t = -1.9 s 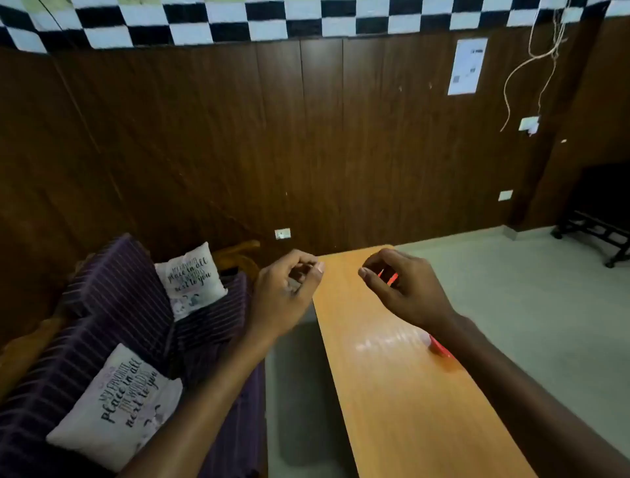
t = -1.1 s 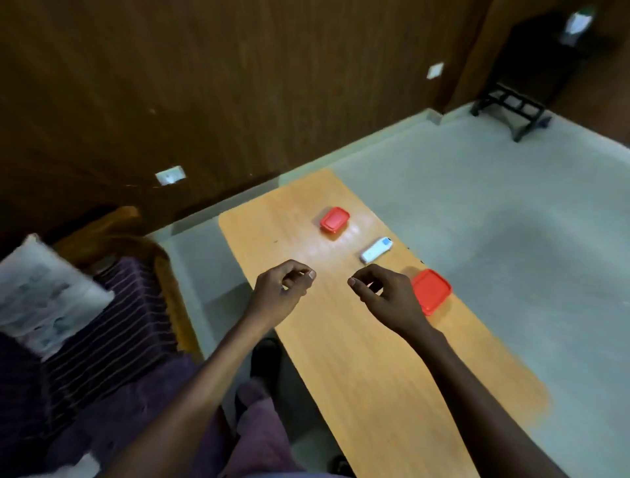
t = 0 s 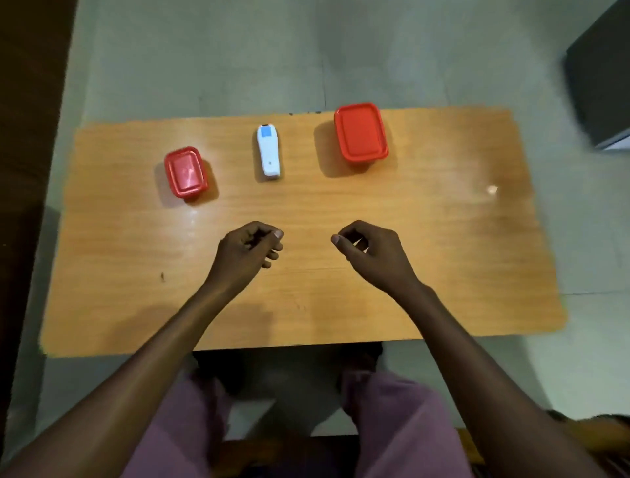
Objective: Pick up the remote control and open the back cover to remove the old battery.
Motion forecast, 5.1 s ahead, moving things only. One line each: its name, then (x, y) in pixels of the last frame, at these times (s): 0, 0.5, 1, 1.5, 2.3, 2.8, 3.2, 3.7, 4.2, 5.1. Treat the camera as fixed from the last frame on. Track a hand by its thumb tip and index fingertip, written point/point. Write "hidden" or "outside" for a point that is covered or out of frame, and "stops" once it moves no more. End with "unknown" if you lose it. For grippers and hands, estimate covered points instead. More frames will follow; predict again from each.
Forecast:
white remote control: (269, 151) (269, 151) (269, 151) (269, 151) (283, 230) (275, 229) (274, 232) (275, 228) (264, 226) (254, 223)
white battery cover: (271, 165) (271, 165) (271, 165) (271, 165) (291, 254) (275, 266) (271, 273) (271, 276) (268, 275) (296, 257)
left hand: (277, 233)/(280, 237) (277, 240)/(278, 241) (250, 300)/(250, 301) (224, 249)/(224, 253) (260, 268)/(261, 252) (259, 268)/(255, 245) (258, 272)/(250, 247) (259, 273)/(248, 244) (255, 270)/(248, 250) (244, 258)/(236, 241)
right hand: (334, 234)/(338, 242) (297, 246)/(306, 244) (292, 294)/(304, 288) (255, 191)/(273, 179) (262, 276)/(275, 263) (264, 269)/(264, 254) (262, 271)/(254, 262) (263, 271)/(257, 252) (254, 285)/(261, 252) (293, 259)/(308, 250)

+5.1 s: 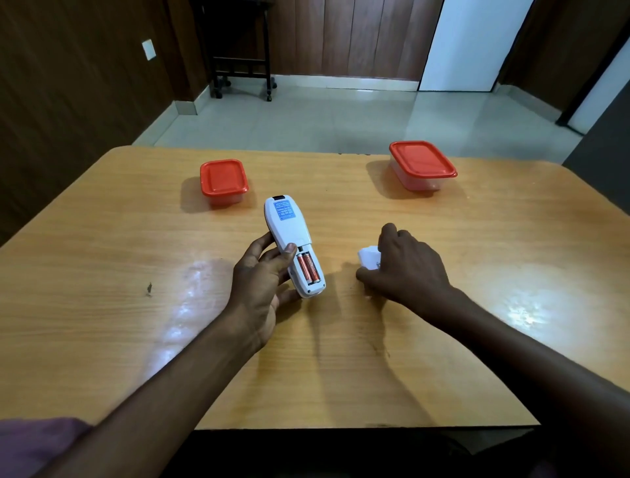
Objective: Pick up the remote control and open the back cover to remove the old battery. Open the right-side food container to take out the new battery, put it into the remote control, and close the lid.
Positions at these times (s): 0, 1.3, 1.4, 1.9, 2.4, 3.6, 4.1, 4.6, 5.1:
white remote control: (295, 244) (316, 246) (314, 246) (305, 251) (301, 253) (306, 263) (318, 284) (331, 326) (331, 326)
red battery: (304, 269) hidden hidden (345, 254) hidden hidden hidden (369, 284) (369, 284)
red battery: (312, 267) hidden hidden (319, 274) (316, 274) (355, 272) (357, 276) stops
large clear food container: (419, 175) (419, 175) (419, 175) (419, 175) (419, 175) (419, 175) (419, 175) (419, 175) (393, 183)
large red lid: (422, 160) (422, 160) (422, 160) (422, 160) (422, 160) (422, 160) (422, 160) (422, 160) (410, 167)
left hand: (296, 246)/(285, 227) (315, 255)/(309, 233) (313, 252)/(308, 230) (305, 250)/(295, 234) (300, 251)/(288, 236) (308, 257)/(294, 245) (315, 272)/(303, 267) (287, 270)/(283, 238) (284, 270)/(279, 252)
right hand: (362, 268)/(387, 250) (320, 282)/(330, 267) (316, 282)/(334, 268) (347, 253)/(351, 250) (363, 270)/(363, 276) (358, 273)/(355, 268) (358, 272)/(363, 279) (397, 198)/(400, 184) (411, 190)/(407, 176)

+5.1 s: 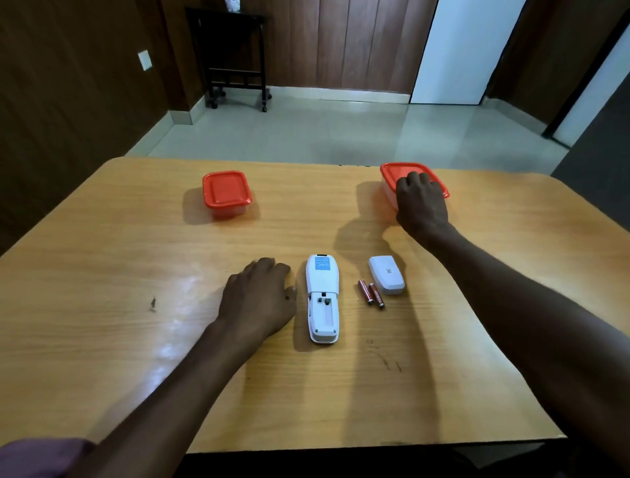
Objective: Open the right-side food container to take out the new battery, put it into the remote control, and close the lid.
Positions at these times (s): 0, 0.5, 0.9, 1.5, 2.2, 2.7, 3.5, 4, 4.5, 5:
large clear food container: (398, 195) (321, 260) (366, 282) (389, 299) (358, 295) (336, 254) (363, 271) (460, 296) (464, 322) (464, 322)
large red lid: (413, 179) (318, 214) (331, 250) (347, 266) (340, 254) (382, 190) (380, 221) stops
left hand: (292, 283)/(286, 264) (273, 210)/(306, 221) (275, 225)/(360, 247) (328, 249)/(380, 266) (310, 233)/(366, 256) (287, 213)/(336, 222) (313, 232)/(355, 236) (395, 308)/(405, 297) (403, 327)/(413, 306) (362, 312)/(373, 282)
right hand: (414, 202)/(410, 188) (353, 266)/(347, 249) (358, 309)/(344, 283) (378, 318)/(372, 270) (387, 302)/(374, 264) (446, 215)/(431, 193) (392, 239)/(384, 253) (489, 282)/(472, 264) (476, 283)/(480, 269) (389, 306)/(376, 283)

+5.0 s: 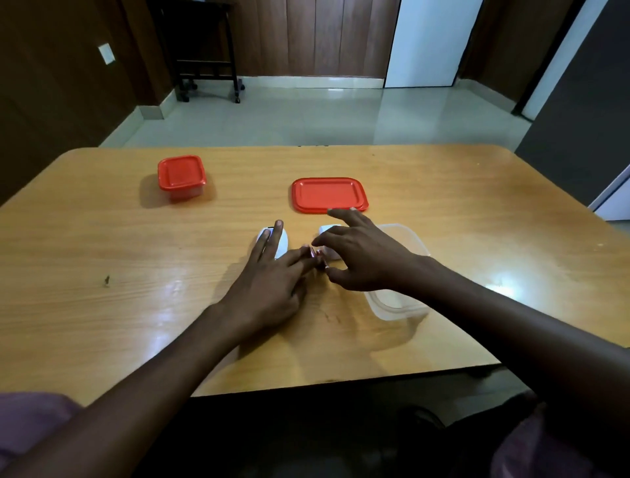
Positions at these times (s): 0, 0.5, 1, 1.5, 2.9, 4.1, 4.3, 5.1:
red battery: (322, 259) (322, 268) (406, 260) (411, 268) hidden hidden hidden hidden
red battery: (313, 253) (345, 255) (382, 256) (383, 286) hidden hidden hidden hidden
large red lid: (329, 194) (329, 194) (329, 194) (329, 194) (401, 251) (400, 263) (405, 265) (405, 265)
left hand: (303, 273)/(317, 248) (302, 276)/(305, 273) (379, 259)/(381, 259) (362, 218)/(361, 226) (386, 305)/(409, 280) (402, 319)/(416, 305) (394, 317)/(414, 305) (382, 312)/(407, 302)
right hand: (330, 267)/(321, 249) (323, 284)/(316, 262) (408, 271)/(401, 249) (412, 229)/(405, 229) (425, 214)/(409, 203) (404, 222)/(399, 228) (412, 226)/(411, 235) (426, 226)/(421, 237)

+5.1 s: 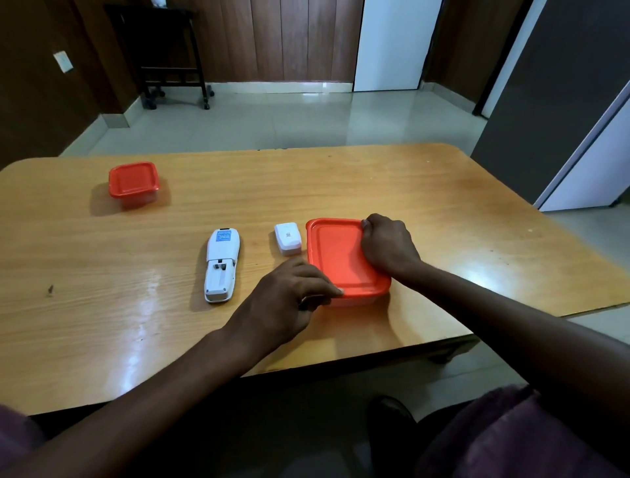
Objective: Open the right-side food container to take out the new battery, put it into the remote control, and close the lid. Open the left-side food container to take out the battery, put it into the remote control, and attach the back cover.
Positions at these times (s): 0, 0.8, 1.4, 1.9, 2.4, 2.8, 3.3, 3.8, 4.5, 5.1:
large clear food container: (348, 276) (332, 272) (330, 276) (350, 301) (349, 302) (352, 313) (351, 301) (390, 266) (435, 183) (437, 149)
large red lid: (346, 257) (329, 255) (328, 260) (350, 288) (350, 288) (353, 302) (353, 284) (394, 249) (439, 172) (443, 136)
left hand: (322, 302)/(342, 291) (292, 264)/(277, 237) (290, 268)/(278, 239) (303, 274)/(301, 253) (309, 278)/(305, 270) (311, 276)/(311, 271) (312, 270)/(309, 269) (334, 285)/(349, 286) (404, 221)/(385, 202) (409, 205)/(390, 185)
right hand: (368, 220)/(366, 231) (351, 217)/(370, 238) (350, 218)/(365, 244) (333, 224)/(369, 252) (326, 229)/(358, 254) (297, 236)/(324, 261) (308, 257)/(312, 246) (376, 286)/(367, 261) (434, 197)/(436, 185) (440, 150)/(445, 147)

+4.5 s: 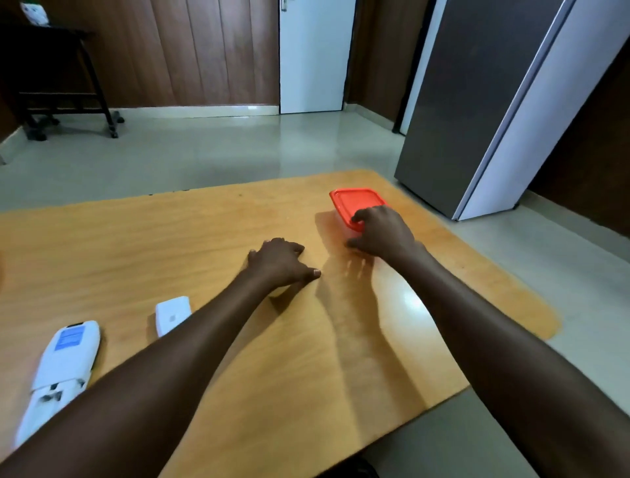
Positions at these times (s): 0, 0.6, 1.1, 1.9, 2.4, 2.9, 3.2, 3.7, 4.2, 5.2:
large clear food container: (354, 219) (356, 177) (366, 179) stops
large red lid: (357, 206) (360, 164) (367, 166) stops
small clear food container: outside outside outside outside outside (116, 349) (102, 362) (99, 377) (133, 360) (216, 348)
small red lid: outside outside outside outside outside (106, 327) (79, 348) (52, 353) (191, 302) (220, 282)
left hand: (323, 271)/(301, 247) (329, 248)/(309, 223) (252, 255)/(241, 243) outside outside (65, 331)/(139, 330) (45, 334)/(127, 344) (66, 347)/(125, 355) (76, 353)/(151, 331) (138, 368)/(165, 351)
right hand: (353, 238)/(354, 224) (357, 181)/(362, 176) (271, 224)/(277, 200) outside (2, 298)/outside (93, 402)/(100, 376) (77, 430)/(71, 391) (94, 378)/(83, 359) (223, 255)/(206, 247) (234, 334)/(223, 311)

